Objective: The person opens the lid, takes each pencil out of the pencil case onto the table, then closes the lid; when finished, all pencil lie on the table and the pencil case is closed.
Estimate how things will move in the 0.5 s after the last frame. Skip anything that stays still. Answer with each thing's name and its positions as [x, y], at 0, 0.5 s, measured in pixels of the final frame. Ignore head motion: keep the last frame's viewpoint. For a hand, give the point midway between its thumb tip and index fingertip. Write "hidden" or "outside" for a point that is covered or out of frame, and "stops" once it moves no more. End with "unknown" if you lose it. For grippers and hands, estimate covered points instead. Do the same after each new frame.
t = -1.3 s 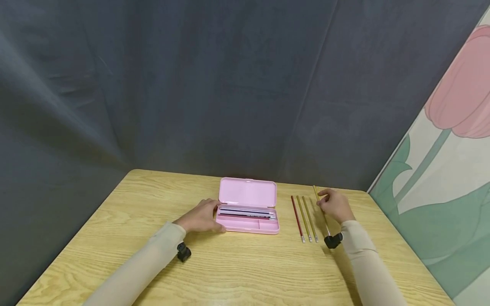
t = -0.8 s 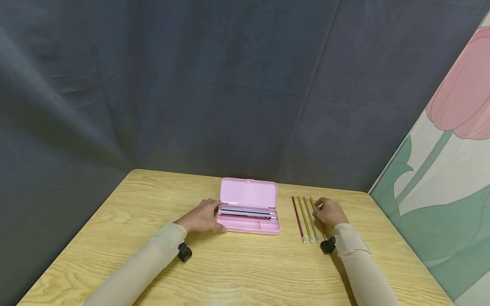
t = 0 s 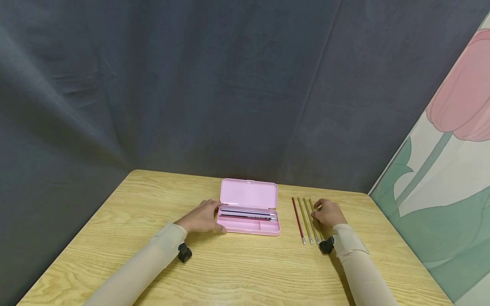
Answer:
right hand: [319, 211] [319, 193]

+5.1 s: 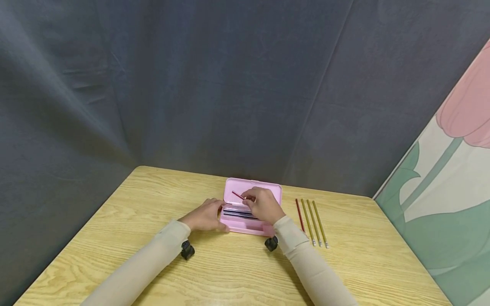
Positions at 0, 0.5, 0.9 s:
red pencil: [250, 203] [277, 189] [308, 195]
right hand: [248, 200] [276, 178] [310, 178]

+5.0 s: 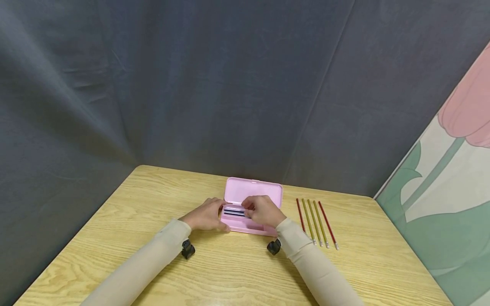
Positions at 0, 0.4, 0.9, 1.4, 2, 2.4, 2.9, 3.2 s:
dark blue pencil: [237, 215] [239, 215] [237, 215] [236, 216] [242, 216] [251, 202] [278, 192] [296, 189]
right hand: [249, 211] [248, 214] [247, 217] [247, 217] [250, 216] [253, 200] [278, 186] [297, 182]

